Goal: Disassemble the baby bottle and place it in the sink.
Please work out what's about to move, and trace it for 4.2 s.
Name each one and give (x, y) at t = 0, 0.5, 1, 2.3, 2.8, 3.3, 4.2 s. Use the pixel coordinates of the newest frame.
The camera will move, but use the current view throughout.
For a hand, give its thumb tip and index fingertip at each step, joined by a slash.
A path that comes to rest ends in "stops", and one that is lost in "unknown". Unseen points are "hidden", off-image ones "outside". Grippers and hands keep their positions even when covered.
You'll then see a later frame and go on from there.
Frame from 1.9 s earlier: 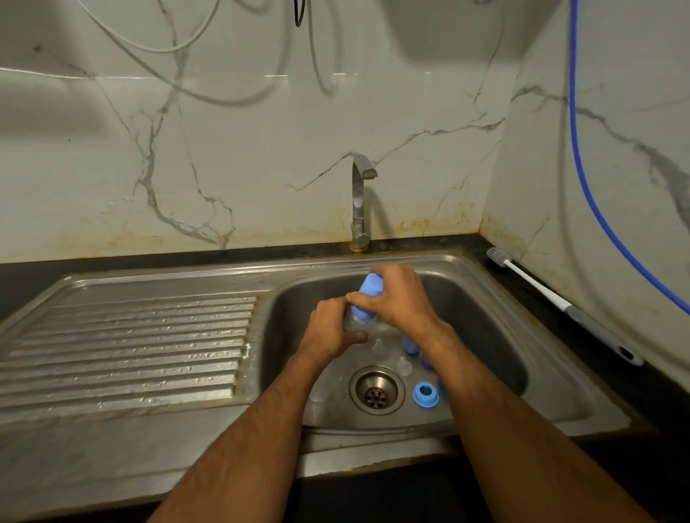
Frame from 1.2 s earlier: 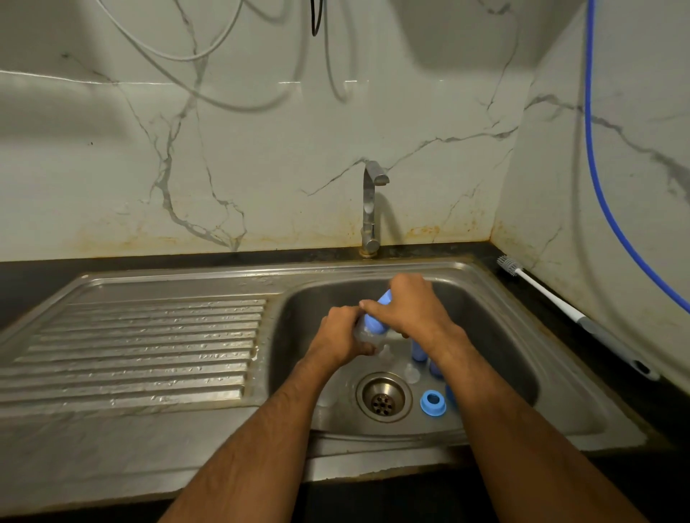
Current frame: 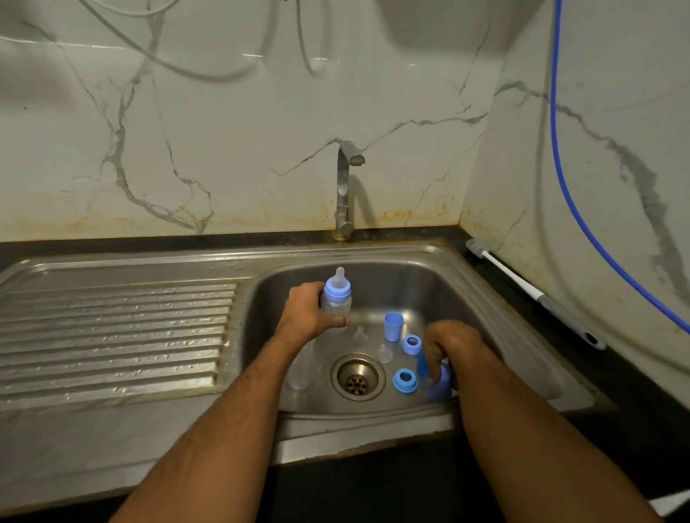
clear baby bottle body: (335, 312) (333, 311) (336, 313) (346, 334) (346, 304) (347, 321) (346, 314)
periwinkle blue collar ring: (337, 290) (335, 290) (343, 296) (357, 314) (363, 284) (353, 304) (354, 285)
clear silicone nipple: (340, 276) (338, 276) (350, 283) (369, 308) (371, 281) stops
left hand: (350, 321)/(335, 295) (347, 319)/(333, 293) (350, 330)/(338, 302) (354, 355)/(355, 339) (359, 324)/(349, 309) (356, 338)/(356, 308) (356, 337)/(354, 301)

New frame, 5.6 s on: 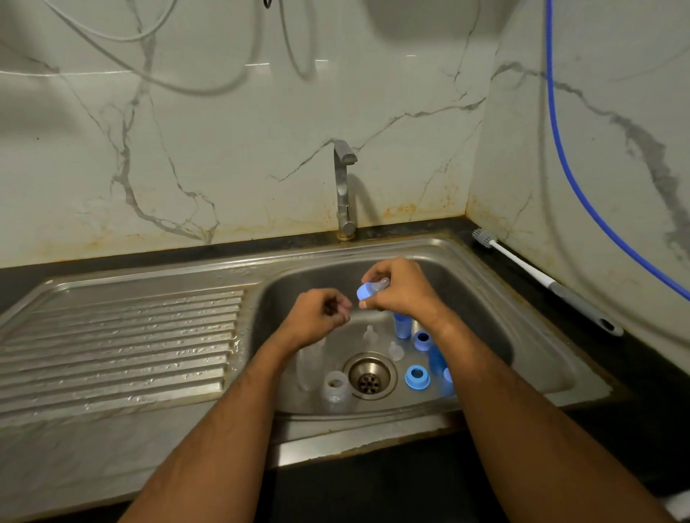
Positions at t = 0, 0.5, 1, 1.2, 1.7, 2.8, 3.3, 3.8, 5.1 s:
periwinkle blue collar ring: (368, 292) (341, 293) (347, 295) (350, 298) (355, 300) (390, 332) (404, 378) (417, 399) (417, 402)
clear silicone nipple: (381, 285) (341, 289) (347, 294) (350, 299) (339, 307) (365, 333) hidden hidden (381, 412)
left hand: (346, 317)/(350, 309) (331, 290)/(342, 286) (337, 292)/(344, 284) (340, 296)/(346, 289) (336, 299)/(348, 292) (364, 333)/(362, 324) (388, 395)/(388, 377) (386, 413)/(389, 394) (344, 245)/(338, 250)
right hand: (359, 304)/(362, 284) (355, 296)/(352, 283) (344, 294)/(349, 288) (347, 301)/(355, 294) (356, 299)/(359, 290) (391, 343)/(391, 317) (403, 382)/(404, 366) (399, 366)/(393, 356) (371, 259)/(377, 255)

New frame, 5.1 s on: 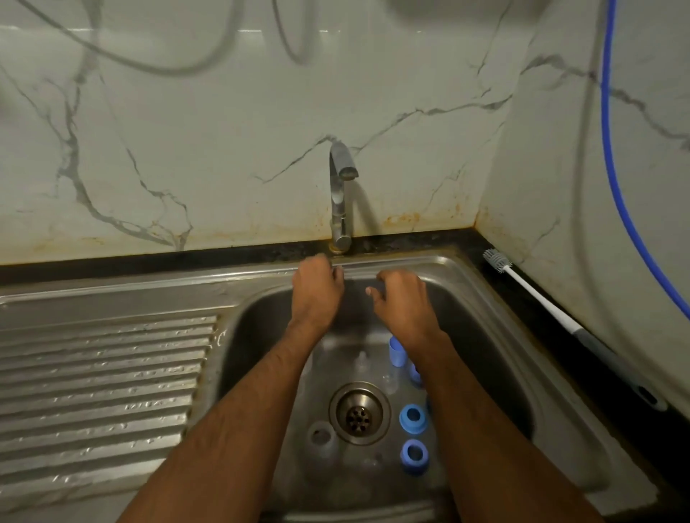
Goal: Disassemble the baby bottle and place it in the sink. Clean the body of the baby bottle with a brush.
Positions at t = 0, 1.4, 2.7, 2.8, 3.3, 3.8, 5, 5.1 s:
left hand: (340, 266)/(333, 270) (344, 222)/(340, 232) (333, 220)/(334, 236) (333, 220)/(335, 228) (345, 220)/(344, 236) (343, 220)/(343, 237) (360, 299)/(352, 304) (382, 297)/(372, 300)
right hand: (371, 286)/(377, 279) (372, 284)/(379, 289) (365, 290)/(371, 292) (365, 289)/(371, 293) (369, 291)/(375, 296) (368, 291)/(375, 297) (424, 293)/(431, 293) (477, 296)/(474, 289)

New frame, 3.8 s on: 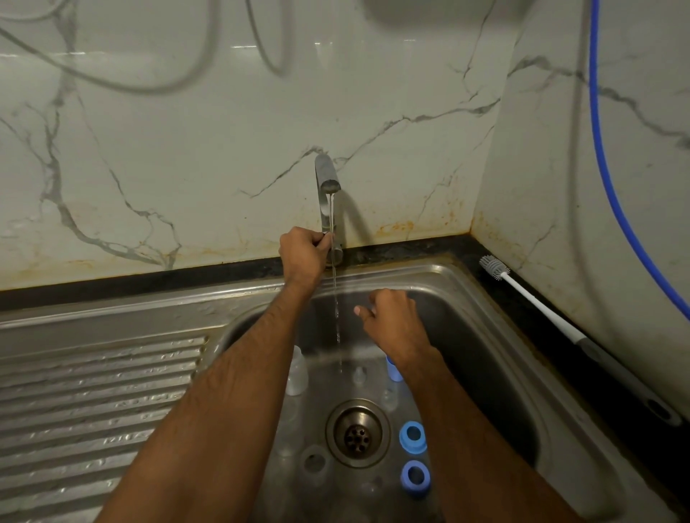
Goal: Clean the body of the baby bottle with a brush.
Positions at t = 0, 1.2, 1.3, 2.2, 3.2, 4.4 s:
white and grey bottle brush: (575, 335) (575, 335) (575, 335) (581, 337) (454, 374) (458, 367)
clear baby bottle body: (296, 372) (296, 372) (296, 372) (296, 372) (294, 386) (332, 339)
left hand: (332, 233)/(332, 251) (350, 318)/(343, 322) (373, 315)/(364, 318) (439, 324)/(428, 330) (300, 351)/(292, 343) (349, 356)/(341, 329)
right hand: (360, 307)/(368, 313) (418, 309)/(426, 307) (475, 310)/(471, 302) (550, 337)/(556, 329) (427, 353)/(442, 357) (431, 346)/(449, 354)

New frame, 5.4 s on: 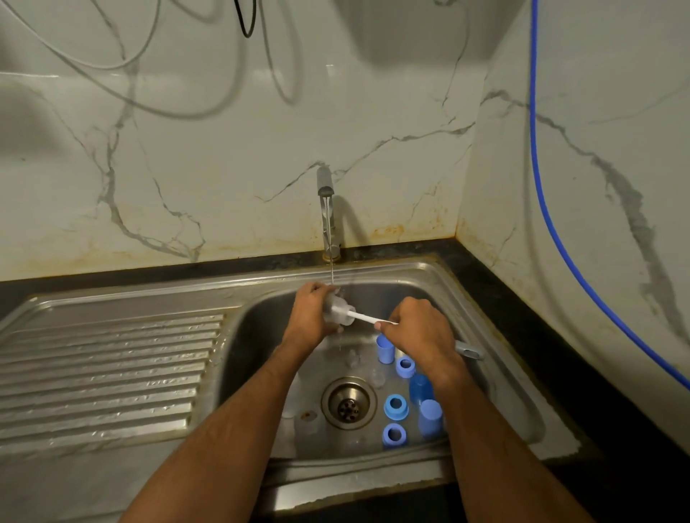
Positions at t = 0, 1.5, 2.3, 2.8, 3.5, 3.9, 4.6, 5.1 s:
white and grey bottle brush: (404, 329) (355, 302) (356, 318) (358, 307) (356, 318) (355, 317) (361, 308) (367, 313)
clear baby bottle body: (335, 310) (279, 269) (288, 273) (288, 269) (279, 276) (278, 275) (286, 276) (280, 278)
left hand: (345, 329)/(334, 291) (279, 248)/(279, 250) (291, 257)/(287, 257) (292, 256)/(290, 253) (282, 262)/(282, 260) (283, 263)/(282, 263) (289, 262)/(286, 260) (285, 264)/(286, 270)
right hand: (379, 321)/(395, 332) (344, 295)/(343, 290) (344, 308)/(341, 318) (346, 298)/(344, 304) (343, 311)/(343, 325) (343, 311)/(341, 320) (348, 299)/(346, 303) (354, 308)/(354, 319)

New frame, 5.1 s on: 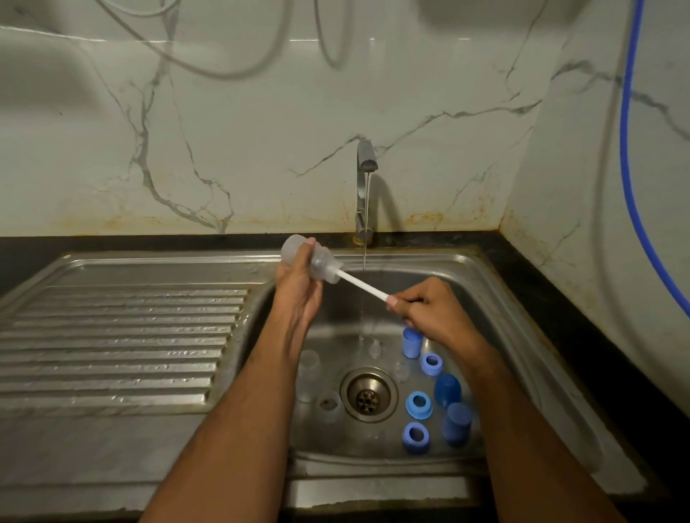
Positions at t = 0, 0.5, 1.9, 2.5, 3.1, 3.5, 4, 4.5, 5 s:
white and grey bottle brush: (401, 305) (409, 306) (410, 307) (419, 309) (419, 304) (410, 307) (421, 307) (431, 302) (391, 314)
clear baby bottle body: (312, 259) (289, 260) (293, 265) (294, 266) (299, 261) (299, 266) (300, 265) (299, 271) (288, 272)
left hand: (317, 244)/(318, 251) (295, 239)/(282, 246) (304, 243)/(292, 249) (300, 257)/(293, 257) (301, 250)/(290, 255) (312, 252)/(294, 251) (305, 253)/(291, 259) (307, 258)/(290, 267) (300, 260)/(290, 260)
right hand: (388, 298)/(386, 309) (399, 302)/(396, 306) (393, 299)/(393, 307) (401, 300)/(402, 306) (403, 296)/(402, 301) (392, 301)/(394, 311) (407, 300)/(406, 306) (420, 296)/(420, 308) (370, 299)/(377, 312)

